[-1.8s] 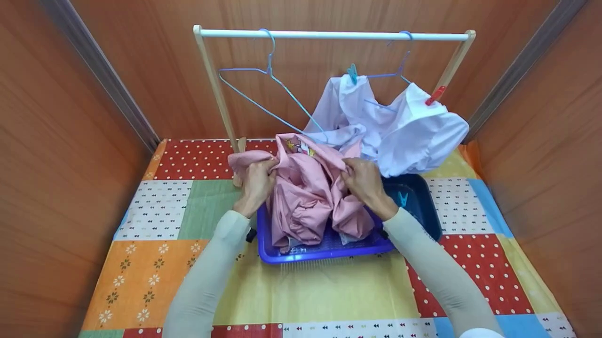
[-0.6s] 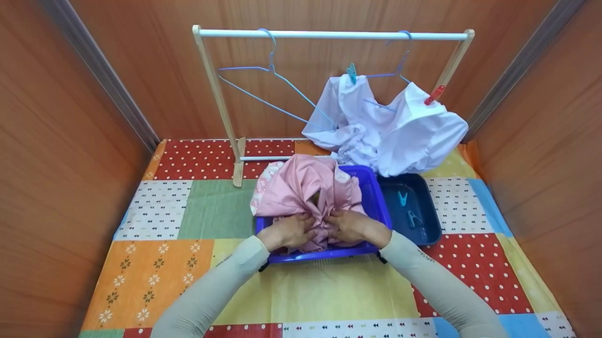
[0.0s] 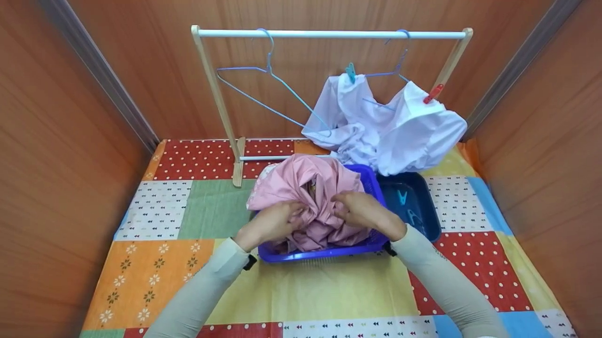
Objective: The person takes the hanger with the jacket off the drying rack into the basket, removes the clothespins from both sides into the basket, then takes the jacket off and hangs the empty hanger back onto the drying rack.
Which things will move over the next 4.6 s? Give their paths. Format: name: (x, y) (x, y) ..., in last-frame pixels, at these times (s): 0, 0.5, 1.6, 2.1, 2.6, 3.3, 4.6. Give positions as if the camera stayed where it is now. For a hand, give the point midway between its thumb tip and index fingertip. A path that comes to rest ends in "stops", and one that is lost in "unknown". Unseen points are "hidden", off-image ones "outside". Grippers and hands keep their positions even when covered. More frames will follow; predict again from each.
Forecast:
pink jacket: (311, 202) (313, 205) (310, 204) (311, 201) (316, 203) (322, 200) (324, 206)
left hand: (301, 212) (270, 187) (266, 181) (264, 174) (290, 178) (324, 217) (299, 210)
right hand: (328, 206) (329, 161) (315, 168) (319, 165) (323, 168) (329, 208) (339, 201)

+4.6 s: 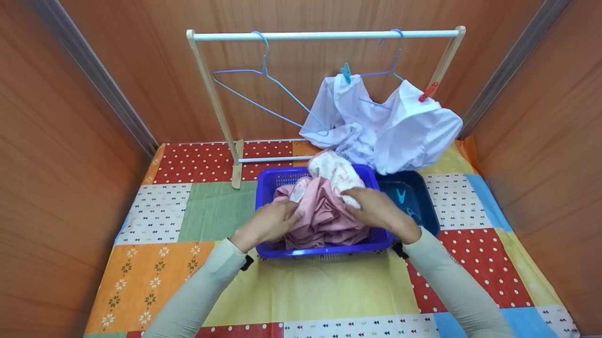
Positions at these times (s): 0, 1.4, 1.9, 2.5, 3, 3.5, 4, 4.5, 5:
left hand: (297, 211) (303, 219) (309, 226) (308, 232) (308, 233) unknown
right hand: (337, 201) (327, 180) (325, 211) (324, 234) (319, 229) (317, 226) (319, 224) (325, 218) (339, 208)

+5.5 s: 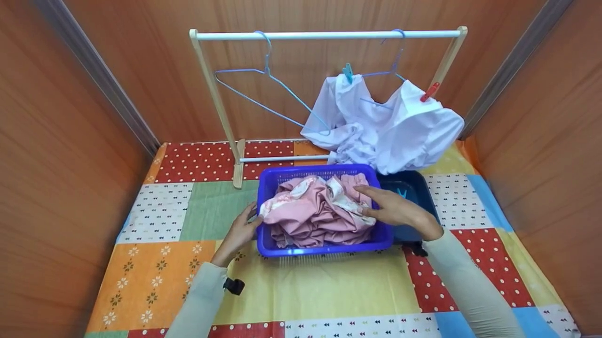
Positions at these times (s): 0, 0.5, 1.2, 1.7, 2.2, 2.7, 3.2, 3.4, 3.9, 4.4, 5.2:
left hand: (255, 208) (262, 210) (291, 219) (300, 224) (306, 229) (303, 223) (290, 207) (279, 204) (253, 213) (260, 221) (257, 218)
right hand: (353, 199) (358, 198) (343, 210) (327, 225) (322, 229) (322, 224) (335, 205) (342, 198) (356, 186) (365, 180) (402, 152)

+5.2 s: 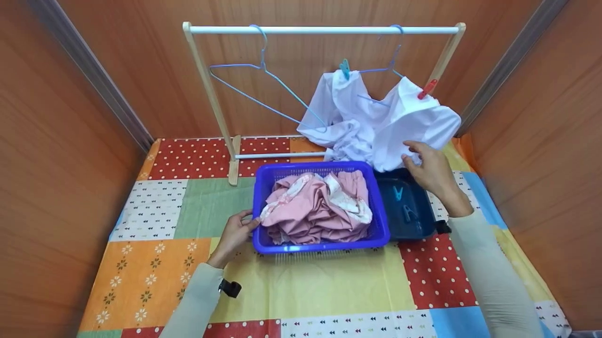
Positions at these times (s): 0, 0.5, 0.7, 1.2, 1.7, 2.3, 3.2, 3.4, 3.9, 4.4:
red clothespin: (427, 89) (427, 89) (427, 89) (427, 89) (427, 89) (424, 92) (422, 95) (424, 92) (430, 92) (425, 107)
teal clothespin: (345, 69) (345, 69) (345, 69) (345, 69) (345, 69) (343, 69) (341, 66) (343, 60) (349, 49) (345, 65)
right hand: (400, 149) (425, 127) (433, 117) (443, 100) (434, 106) (423, 108) (420, 111) (421, 109) (425, 108) (420, 123)

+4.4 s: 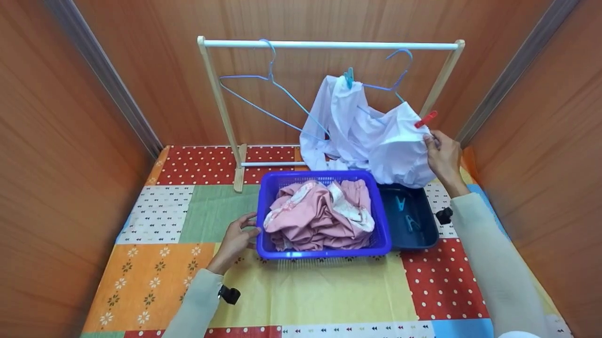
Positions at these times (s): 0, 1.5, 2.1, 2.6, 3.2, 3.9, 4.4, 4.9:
white jacket: (371, 137) (352, 152) (351, 155) (345, 155) (334, 154) (322, 160) (318, 161) (314, 165)
blue wire hanger: (392, 90) (354, 140) (342, 150) (333, 152) (328, 150) (327, 150) (330, 146) (331, 146)
red clothespin: (426, 119) (392, 158) (382, 165) (376, 165) (372, 163) (373, 162) stops
teal clothespin: (349, 78) (317, 133) (307, 145) (296, 147) (284, 145) (272, 147) (268, 146) (264, 153)
right hand: (422, 134) (393, 169) (386, 175) (381, 174) (376, 172) stops

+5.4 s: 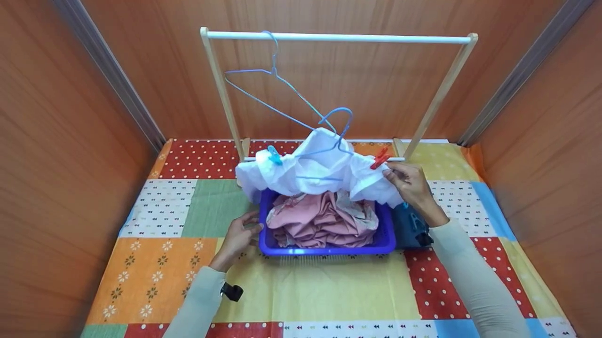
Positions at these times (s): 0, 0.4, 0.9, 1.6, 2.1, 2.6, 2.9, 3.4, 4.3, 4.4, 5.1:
white jacket: (321, 171) (321, 178) (321, 181) stops
blue wire hanger: (337, 147) (334, 152) (333, 162) (338, 168) (337, 168) (337, 168) (334, 170) (330, 175) (327, 181) stops
red clothespin: (380, 160) (374, 162) (372, 169) (369, 176) (369, 176) (368, 177) (367, 176) (364, 179) stops
teal clothespin: (275, 156) (277, 161) (281, 170) (282, 176) (282, 175) (282, 176) (280, 179) (279, 185) (278, 191) stops
left hand: (258, 217) (257, 221) (258, 221) (247, 216) (255, 179) (269, 180) (268, 184) (268, 192) stops
right hand: (380, 171) (375, 173) (371, 181) (368, 187) (368, 188) (367, 188) (366, 188) (365, 190) (367, 182) (367, 180) (361, 181)

